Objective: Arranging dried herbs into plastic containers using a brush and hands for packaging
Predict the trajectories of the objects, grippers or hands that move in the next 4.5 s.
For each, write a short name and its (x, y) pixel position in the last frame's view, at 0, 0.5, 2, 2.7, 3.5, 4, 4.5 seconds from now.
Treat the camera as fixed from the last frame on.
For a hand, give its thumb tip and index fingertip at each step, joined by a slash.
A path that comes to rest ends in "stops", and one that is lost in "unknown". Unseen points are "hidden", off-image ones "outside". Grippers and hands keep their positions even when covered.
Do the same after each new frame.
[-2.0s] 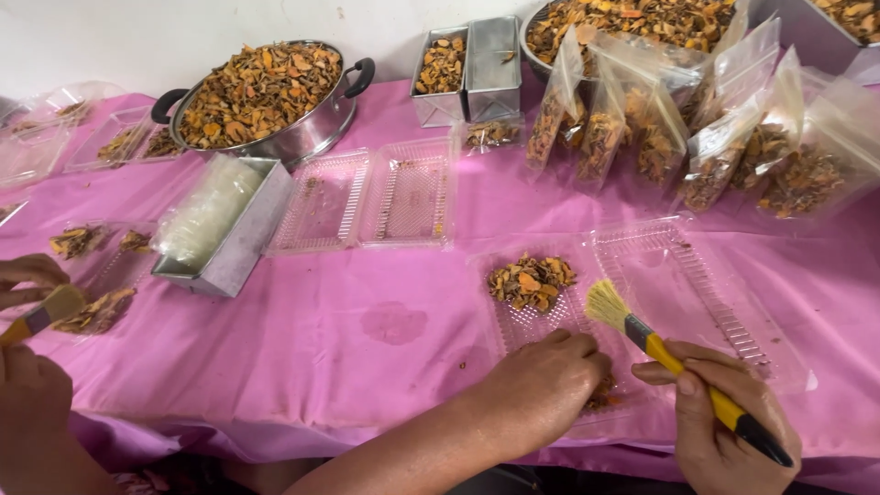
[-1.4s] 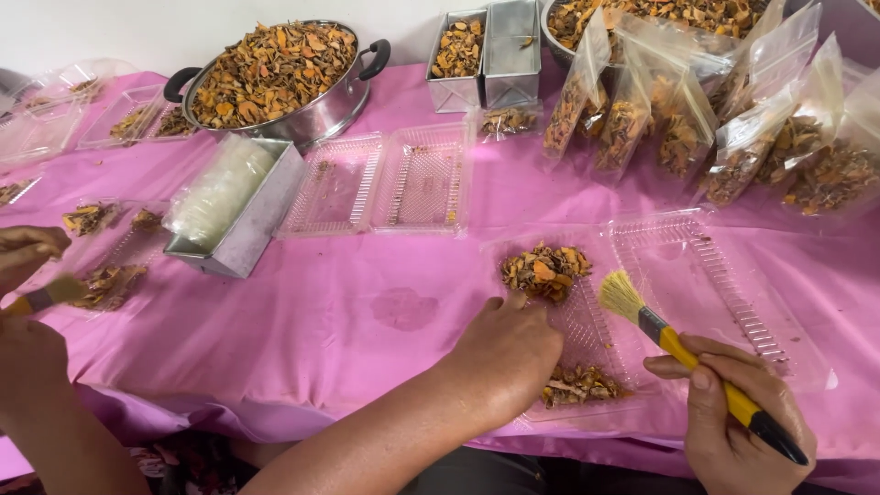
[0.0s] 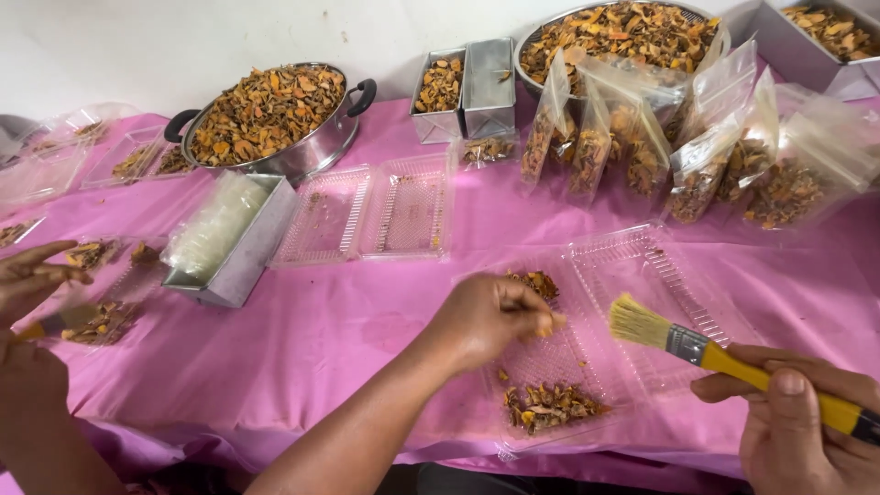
yellow-handled paintbrush: (743, 368) (707, 388) (701, 400) (699, 412) (693, 406) (688, 388) (691, 401)
pinch of dried orange herb slices: (549, 325) (537, 286) hidden hidden hidden hidden hidden
pinch of dried orange herb slices: hidden hidden (561, 379) (557, 359) (553, 353) (556, 348) (552, 345)
left hand: (553, 320)/(553, 322) (510, 295)/(520, 294) (556, 391)/(569, 380) (563, 371)/(564, 356) (555, 356)/(562, 334) (557, 358)/(563, 338) (550, 350)/(555, 330)
right hand: (788, 373)/(759, 354) (720, 387)/(698, 374) (733, 401)/(700, 385) (723, 403)/(706, 400) (725, 399)/(703, 392) (710, 380)/(688, 371) (715, 385)/(679, 377)

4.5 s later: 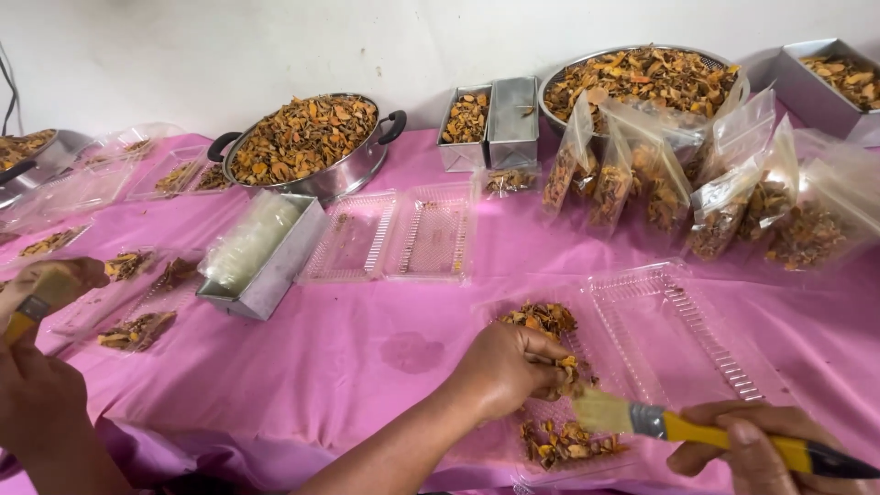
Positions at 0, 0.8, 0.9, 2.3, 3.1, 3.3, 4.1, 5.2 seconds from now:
yellow-handled paintbrush: (712, 436) (723, 418) (712, 415) (793, 427) (769, 427) (765, 429) (764, 434) (724, 440)
pinch of dried orange herb slices: hidden hidden hidden hidden (603, 399) (607, 396) hidden (559, 310)
left hand: (568, 377)/(574, 357) (574, 385)/(582, 369) (573, 383)/(580, 366) (566, 393)/(588, 385) (567, 400)/(587, 380) (576, 401)/(593, 369) (585, 411)/(596, 426) (555, 315)/(560, 307)
right hand: (736, 421)/(699, 411) (745, 414)/(714, 413) (736, 410)/(710, 407) (848, 423)/(792, 407) (804, 414)/(756, 404) (803, 422)/(765, 414) (801, 424)/(760, 410) (751, 439)/(741, 429)

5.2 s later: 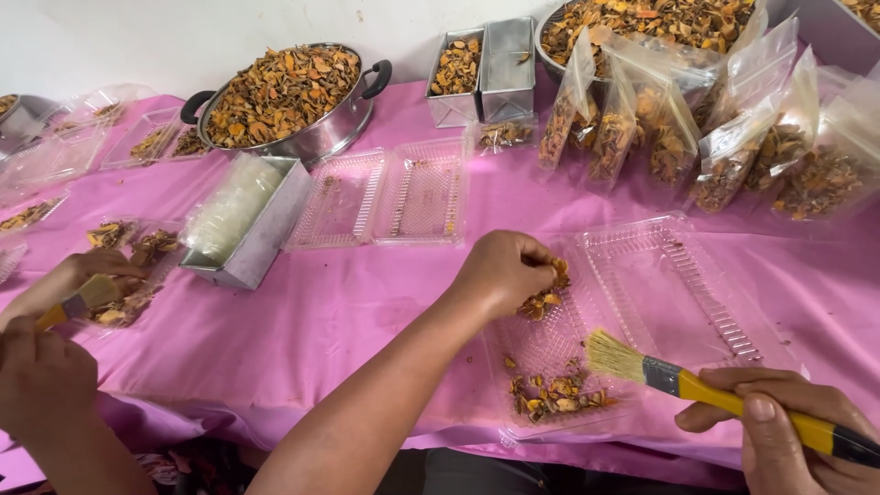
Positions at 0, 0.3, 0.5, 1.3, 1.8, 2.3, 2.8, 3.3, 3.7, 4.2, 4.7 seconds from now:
yellow-handled paintbrush: (726, 400) (738, 403) (736, 399) (667, 383) (652, 380) (600, 373) (594, 328) (573, 366) (686, 337) (708, 348) (701, 352)
clear plastic clamshell container: (613, 325) (613, 325) (613, 325) (618, 321) (625, 319) (616, 318) (604, 305) (605, 307) (613, 313) stops
left hand: (553, 276)/(558, 268) (508, 281)/(533, 291) (531, 288)/(554, 283) (565, 375)/(593, 358) (556, 404)/(586, 386) (531, 454)/(508, 358) (490, 416)/(479, 359) (491, 417)/(485, 365) (500, 425)/(499, 372) (548, 384)/(581, 381) (564, 395)/(576, 401)
right hand: (755, 399)/(745, 388) (773, 398)/(752, 383) (778, 399)/(761, 389) (682, 391)/(666, 375) (653, 393)/(651, 385) (597, 388)/(584, 365) (593, 334)/(580, 316) (572, 365)/(554, 351) (726, 325)/(700, 317) (747, 338)/(722, 334) (737, 345)/(717, 338)

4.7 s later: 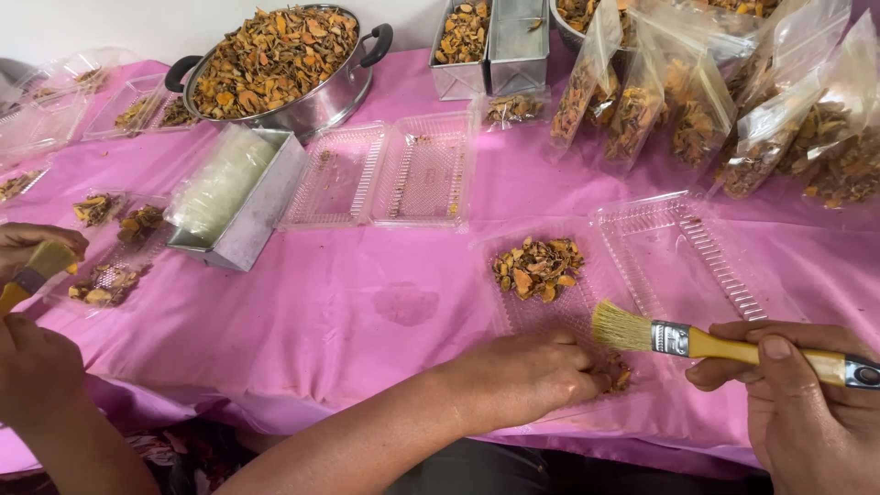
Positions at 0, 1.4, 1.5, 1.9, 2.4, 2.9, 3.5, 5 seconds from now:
yellow-handled paintbrush: (732, 349) (740, 383) (728, 386) (733, 381) (751, 385) (779, 356) (773, 359) (695, 361)
pinch of dried orange herb slices: (604, 373) (577, 331) (571, 333) (568, 333) (565, 325) (538, 239) hidden hidden
left hand: (578, 389)/(590, 394) (577, 344)/(589, 322) (573, 341)/(587, 319) (573, 340)/(585, 312) (570, 325)/(576, 289) (543, 246)/(549, 215) (529, 277)/(553, 272) (601, 397)/(606, 405)
right hand: (773, 343)/(751, 334) (763, 383)/(738, 376) (748, 374)/(724, 374) (754, 376)/(736, 370) (795, 392)/(768, 375) (836, 354)/(806, 344) (824, 358)/(796, 346) (705, 367)/(707, 359)

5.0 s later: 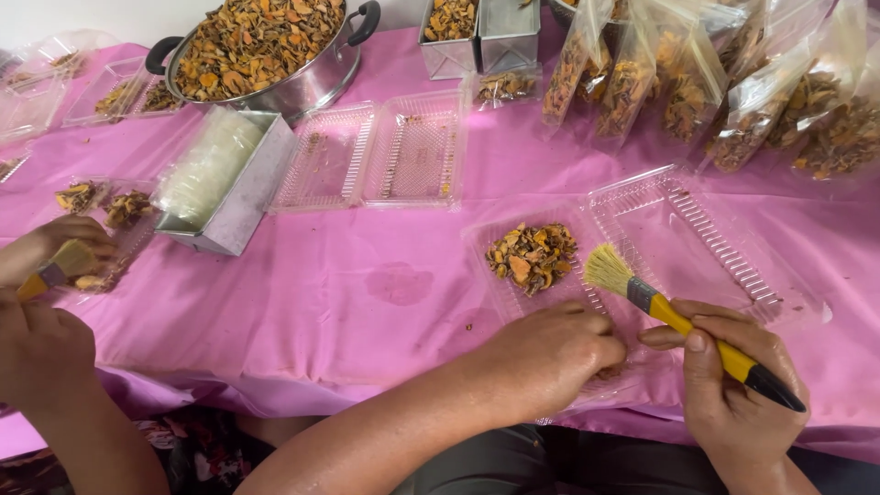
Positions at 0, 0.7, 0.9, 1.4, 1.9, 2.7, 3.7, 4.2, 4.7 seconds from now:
yellow-handled paintbrush: (687, 327) (669, 335) (665, 336) (654, 335) (645, 333) stops
clear plastic clamshell container: (633, 282) (628, 279) (624, 279) (612, 279) (603, 273) stops
left hand: (595, 367)/(600, 375) (529, 357)/(542, 371) (504, 372)/(511, 384) (518, 363)/(533, 378) (503, 355)/(518, 377) (522, 353)/(539, 366) (519, 354)/(539, 363) (529, 350)/(548, 361) (563, 385)/(570, 397)
right hand: (697, 333)/(699, 325) (677, 346)/(674, 332) (670, 345)/(668, 333) (660, 346)/(661, 332) (650, 344)/(653, 330) stops

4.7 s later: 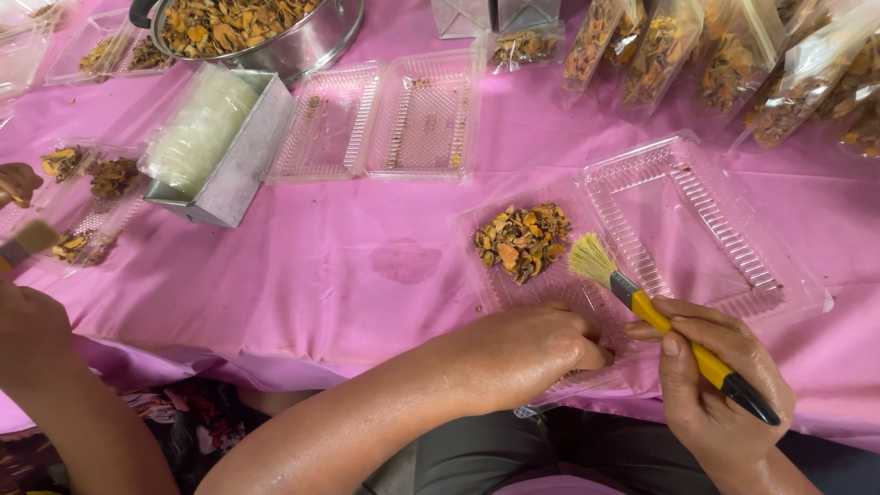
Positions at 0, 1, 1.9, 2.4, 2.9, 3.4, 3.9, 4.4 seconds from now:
yellow-handled paintbrush: (667, 327) (723, 321) (769, 352) (791, 354) (794, 329) (775, 349) (779, 343) (755, 345)
pinch of dried orange herb slices: (594, 359) (598, 356) (583, 290) (593, 275) (592, 295) (578, 274) (535, 223) hidden
left hand: (578, 375)/(585, 387) (572, 362)/(594, 367) (580, 290)/(590, 276) (589, 278)/(596, 264) (591, 297)/(598, 279) (577, 278)/(584, 254) (478, 240)/(516, 231) (542, 319)/(567, 308)
right hand: (672, 336)/(677, 324) (744, 328)/(738, 309) (808, 356)/(782, 347) (845, 354)/(815, 352) (842, 341)/(816, 331) (818, 343)/(784, 335) (823, 344)/(802, 330) (770, 342)/(756, 327)

